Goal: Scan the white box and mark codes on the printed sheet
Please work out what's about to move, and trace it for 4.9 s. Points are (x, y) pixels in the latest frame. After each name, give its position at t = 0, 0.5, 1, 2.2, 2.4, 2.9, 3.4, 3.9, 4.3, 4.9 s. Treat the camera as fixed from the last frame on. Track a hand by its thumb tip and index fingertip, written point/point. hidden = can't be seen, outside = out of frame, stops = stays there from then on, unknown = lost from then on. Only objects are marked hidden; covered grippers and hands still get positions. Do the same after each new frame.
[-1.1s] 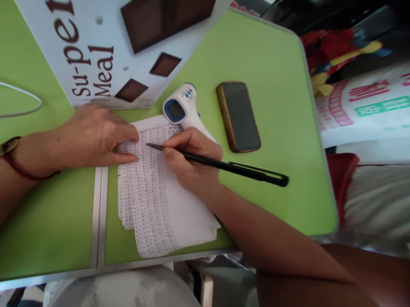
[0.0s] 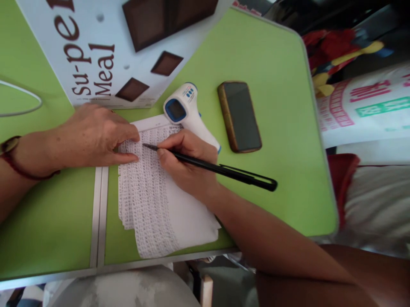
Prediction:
white NutriMotion box: (126, 46) (126, 46) (126, 46) outside (111, 6) (149, 54) (159, 57) (164, 61) (165, 59) (168, 59)
white and blue handheld scanner: (191, 118) (191, 118) (191, 118) (182, 115) (184, 113) hidden hidden hidden hidden hidden
black pen: (211, 166) (214, 167) (217, 165) (186, 207) stops
left hand: (134, 153)/(129, 144) (133, 152)/(128, 142) (132, 155)/(128, 143) (118, 69)/outside (109, 83)/(68, 11) (137, 74)/(105, 50) (148, 89)/(114, 58) (150, 95)/(116, 62) (150, 96)/(118, 61) (150, 95)/(116, 64)
right hand: (160, 149)/(161, 154) (162, 150)/(164, 154) (165, 148)/(167, 154) (170, 129)/(183, 114) (174, 126)/(183, 113) unknown

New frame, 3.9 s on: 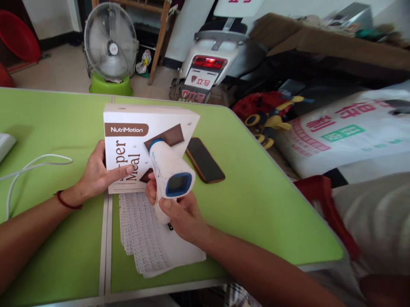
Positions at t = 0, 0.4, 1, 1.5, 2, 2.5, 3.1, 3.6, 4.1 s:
white NutriMotion box: (146, 147) (146, 146) (148, 146) (146, 145) (143, 144) (140, 143) (125, 136) (131, 138) (130, 138)
white and blue handheld scanner: (168, 177) (169, 177) (170, 177) (168, 175) (165, 174) (164, 171) (149, 164) stops
left hand: (138, 168)/(123, 151) (138, 168)/(124, 151) (138, 168)/(123, 151) (137, 167)/(123, 150) (134, 167)/(122, 150) (134, 164)/(121, 148) (124, 158)/(118, 142) stops
right hand: (159, 199)/(153, 191) (158, 199)/(152, 191) (158, 200)/(152, 189) (156, 198)/(153, 196) (152, 197)/(149, 192) (150, 191)/(145, 181) (134, 173)/(131, 173) (134, 173)/(132, 169) (135, 172)/(133, 169)

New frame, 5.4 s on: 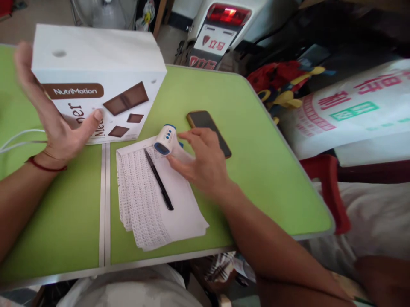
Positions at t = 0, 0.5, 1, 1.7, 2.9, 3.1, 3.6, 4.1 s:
black pen: hidden (166, 164) (188, 167) (186, 170) stops
right hand: (165, 156)/(169, 146) (167, 165)/(154, 151) (161, 160)/(154, 159) (156, 166)/(158, 169) stops

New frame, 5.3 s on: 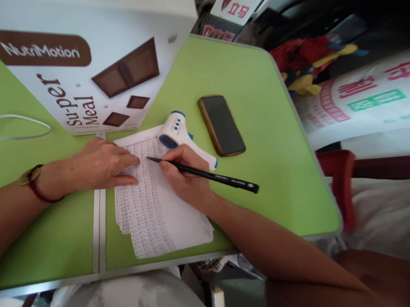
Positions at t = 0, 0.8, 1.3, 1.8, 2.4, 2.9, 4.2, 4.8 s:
right hand: (162, 162)/(165, 167) (158, 168)/(161, 171) (159, 167)/(162, 170) (160, 168)/(164, 171) (162, 166)/(166, 169) (161, 167)/(163, 171) stops

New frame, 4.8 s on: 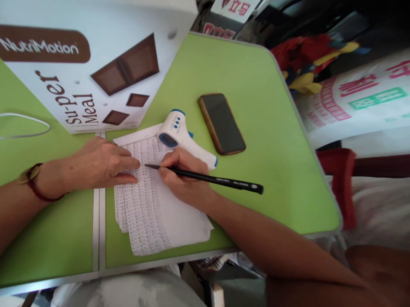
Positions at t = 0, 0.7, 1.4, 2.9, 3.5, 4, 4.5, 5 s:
white NutriMotion box: (94, 55) (94, 55) (94, 55) (94, 55) (94, 55) (94, 55) (87, 67) (109, 84)
white and blue handheld scanner: (184, 137) (184, 137) (184, 137) (184, 137) (184, 137) (184, 137) (172, 139) hidden
black pen: (204, 177) (208, 176) (201, 179) (206, 176) (180, 193) (176, 202) (159, 242) (159, 242)
left hand: (134, 178)/(128, 171) (134, 177)/(128, 171) (134, 177)/(127, 171) (133, 178)/(127, 173) (137, 171)/(124, 169) (136, 176)/(119, 173) (116, 132)/(106, 88) (82, 102)/(76, 83)
right hand: (161, 169)/(165, 173) (163, 167)/(167, 172) (158, 172)/(163, 175) (163, 167)/(168, 174) (155, 170)/(146, 170) (152, 174)/(138, 171) (171, 150)/(175, 130) (165, 190)/(170, 173)

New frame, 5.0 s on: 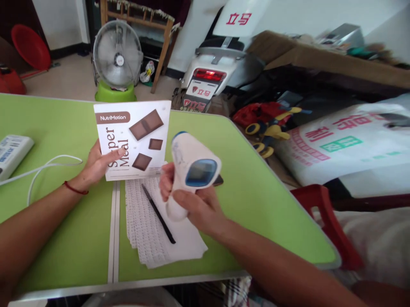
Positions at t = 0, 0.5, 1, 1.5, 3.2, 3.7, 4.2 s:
white NutriMotion box: (133, 141) (135, 147) (136, 147) (136, 147) hidden (131, 133) (131, 131)
white and blue handheld scanner: (189, 173) (154, 166) (156, 164) (155, 164) (176, 174) stops
black pen: (159, 214) (159, 214) (159, 214) (159, 214) (159, 214) (159, 214) (165, 204)
left hand: (126, 152)/(119, 141) (130, 156)/(126, 149) stops
right hand: (165, 188)/(168, 184) (138, 175)/(141, 174) (136, 171)/(138, 177) (135, 169)/(137, 177) (165, 181)/(169, 176) (172, 184)/(175, 173) (158, 195)/(148, 192)

